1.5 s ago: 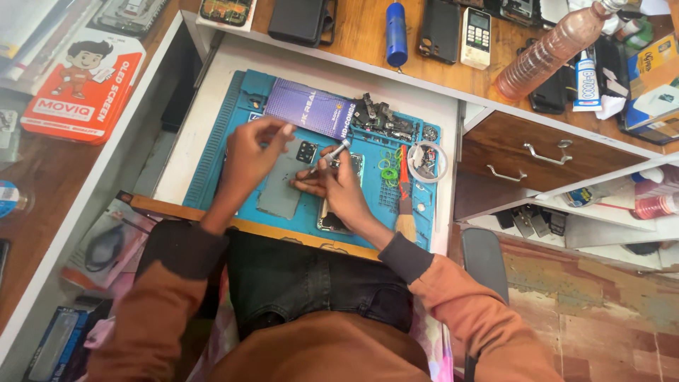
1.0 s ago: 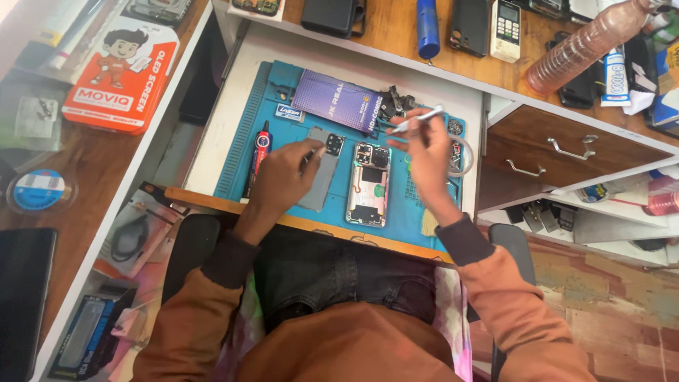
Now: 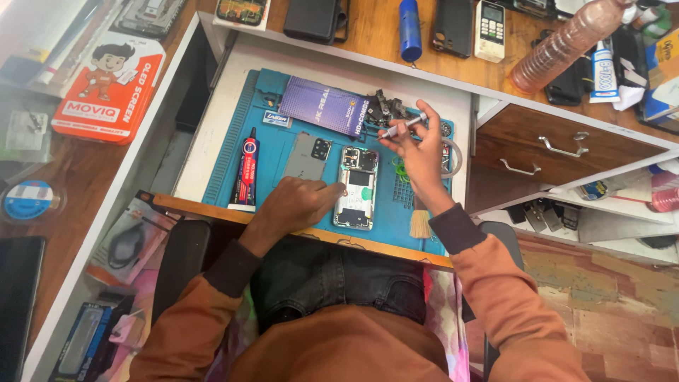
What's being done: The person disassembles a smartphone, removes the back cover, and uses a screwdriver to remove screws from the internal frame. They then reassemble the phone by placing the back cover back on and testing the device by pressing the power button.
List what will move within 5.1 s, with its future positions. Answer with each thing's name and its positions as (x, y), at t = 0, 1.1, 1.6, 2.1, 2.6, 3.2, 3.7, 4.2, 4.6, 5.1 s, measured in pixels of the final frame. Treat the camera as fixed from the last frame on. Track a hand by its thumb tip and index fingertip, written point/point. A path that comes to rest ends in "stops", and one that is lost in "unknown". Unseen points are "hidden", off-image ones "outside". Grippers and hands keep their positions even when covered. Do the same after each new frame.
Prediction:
silver precision screwdriver: (402, 126) (372, 125) (361, 121) (357, 122) (360, 125) (356, 133) (379, 123) (356, 136) (374, 123) (361, 121)
left hand: (339, 197)/(337, 192) (338, 199)/(339, 195) (336, 198)/(338, 194) (335, 198)/(338, 194) (334, 188)/(334, 183) (335, 173)/(328, 157) (332, 175)/(326, 174) (333, 171)/(326, 160) (313, 165)/(300, 172) (316, 173)/(299, 178)
right hand: (400, 124)/(416, 101) (371, 130)/(374, 95) (370, 130)/(355, 99) (366, 127)/(352, 99) (369, 132)/(362, 100) (352, 139)/(371, 99) (373, 128)/(391, 93) (352, 142)/(367, 105) (366, 129)/(385, 92) (363, 131)/(358, 101)

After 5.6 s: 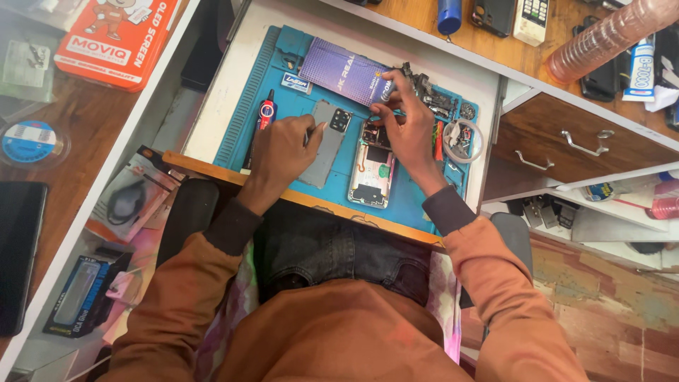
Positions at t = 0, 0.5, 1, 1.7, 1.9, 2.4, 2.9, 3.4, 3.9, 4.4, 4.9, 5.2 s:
silver precision screwdriver: (386, 93) (382, 97) (381, 99) (377, 111) (392, 103) (393, 99) (378, 105) (383, 97) (376, 98) (374, 101) (378, 98) (368, 107)
left hand: (323, 125)/(308, 136) (322, 120)/(307, 132) (327, 122)/(312, 133) (350, 145)/(339, 132) (350, 140)/(342, 138) (329, 135)/(318, 134) stops
right hand: (373, 104)/(384, 71) (396, 103)/(383, 64) (407, 105)/(383, 66) (375, 119)/(400, 76) (389, 110)/(416, 67) (388, 109)/(409, 69) (375, 113)/(378, 84) (376, 108)/(385, 72) (378, 107)/(371, 77) (381, 110)/(369, 80) (380, 107)/(377, 73) (391, 110)/(368, 83)

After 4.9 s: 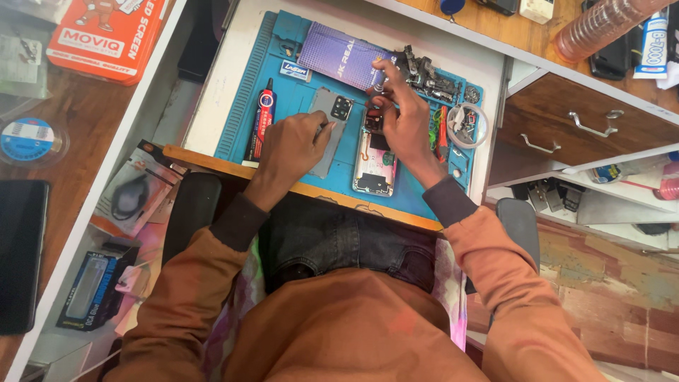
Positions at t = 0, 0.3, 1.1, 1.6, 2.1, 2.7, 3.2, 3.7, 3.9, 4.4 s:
silver precision screwdriver: (378, 87) (368, 96) (378, 88) (382, 88) (378, 92) (387, 85) (376, 97) (401, 91) (397, 94) (385, 91)
left hand: (332, 126)/(320, 128) (332, 126)/(320, 128) (332, 126)/(320, 128) (334, 127)/(322, 129) (335, 128)/(324, 129) (339, 128)/(326, 131) (349, 132)/(343, 127) (338, 135)/(325, 135) (337, 133)/(323, 133) (333, 126)/(322, 129)
right hand: (380, 96)/(376, 61) (391, 100)/(367, 71) (400, 100)/(378, 62) (386, 94)/(384, 64) (394, 94)/(382, 61) (387, 99)/(389, 57) (373, 101)/(401, 56) (393, 99)/(417, 58) (391, 101)/(410, 61) (390, 102)/(385, 69)

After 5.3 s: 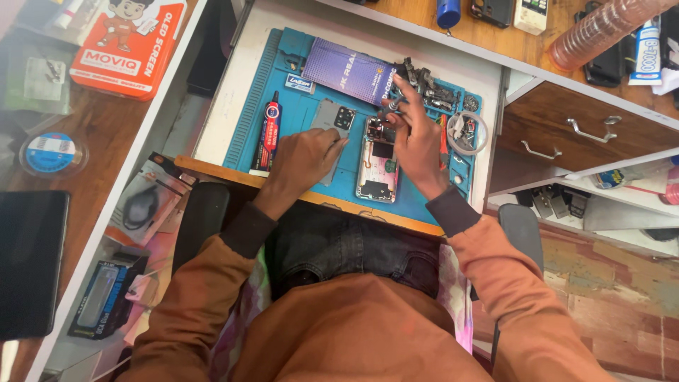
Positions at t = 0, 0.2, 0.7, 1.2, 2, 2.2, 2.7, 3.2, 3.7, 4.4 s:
silver precision screwdriver: (394, 106) (390, 109) (395, 108) (386, 111) (382, 113) (383, 111) (383, 116) (386, 121) (410, 116) (406, 117)
left hand: (346, 142)/(335, 142) (348, 146)/(341, 131) (342, 145)/(334, 141) (341, 145)/(327, 144) (336, 133)/(326, 134) (339, 135)/(329, 135) (349, 142)/(341, 143) (359, 147)/(354, 139) (342, 140)/(324, 141) (337, 142)/(323, 140)
right hand: (398, 113)/(400, 74) (387, 115)/(407, 77) (389, 117)/(405, 81) (388, 120)/(387, 84) (410, 114)/(382, 90) (403, 116)/(384, 90) (380, 125)/(388, 90) (378, 131)/(409, 88) (408, 124)/(425, 83) (410, 129)/(410, 86)

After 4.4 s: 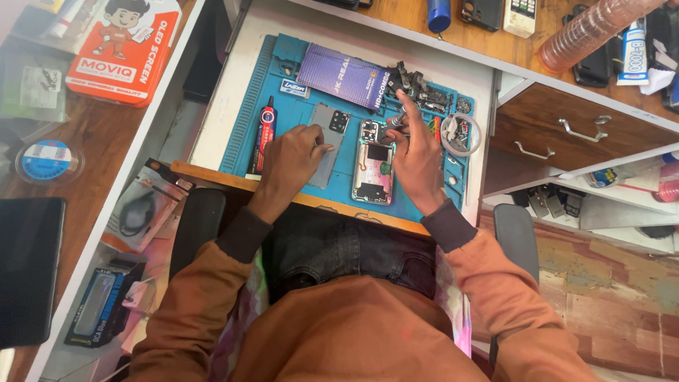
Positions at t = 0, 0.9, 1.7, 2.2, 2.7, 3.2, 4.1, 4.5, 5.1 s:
silver precision screwdriver: (398, 120) (395, 122) (385, 132) (412, 181) (403, 183) (410, 166) (413, 171) (406, 173) (406, 172)
left hand: (331, 146)/(317, 144) (334, 144)/(324, 144) (356, 155)/(350, 147) (328, 142)/(314, 141) (335, 149)/(326, 146) (360, 199)/(356, 172) stops
right hand: (403, 132)/(401, 90) (402, 129)/(397, 97) (381, 138)/(407, 99) (392, 188)/(392, 159) (381, 203)/(384, 171) (414, 169)/(425, 130) (412, 174)/(416, 142) (427, 172)/(409, 151) (419, 172)/(410, 152)

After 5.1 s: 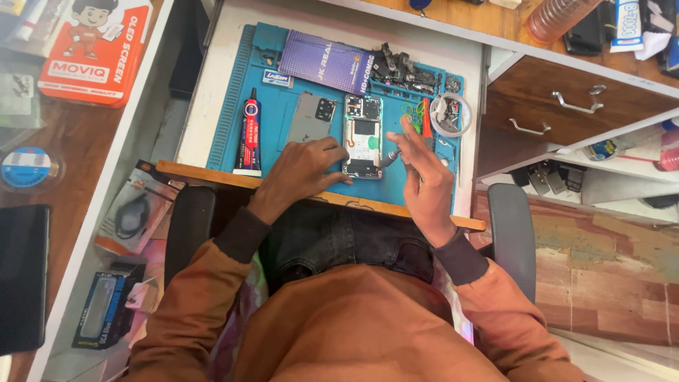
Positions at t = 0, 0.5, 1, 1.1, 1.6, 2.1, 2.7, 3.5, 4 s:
left hand: (350, 183)/(343, 160) (350, 183)/(344, 160) (372, 180)/(368, 164) (376, 179)/(373, 161) (378, 174)/(377, 163) (338, 137)/(340, 135) (315, 144)/(306, 135) (307, 124)/(301, 121) (357, 166)/(351, 159)
right hand: (408, 155)/(397, 134) (414, 163)/(395, 134) (399, 162)/(394, 134) (408, 162)/(394, 134) (398, 161)/(398, 126) (402, 154)/(415, 120) (381, 166)/(385, 143) (398, 165)/(388, 140) (404, 167)/(390, 139)

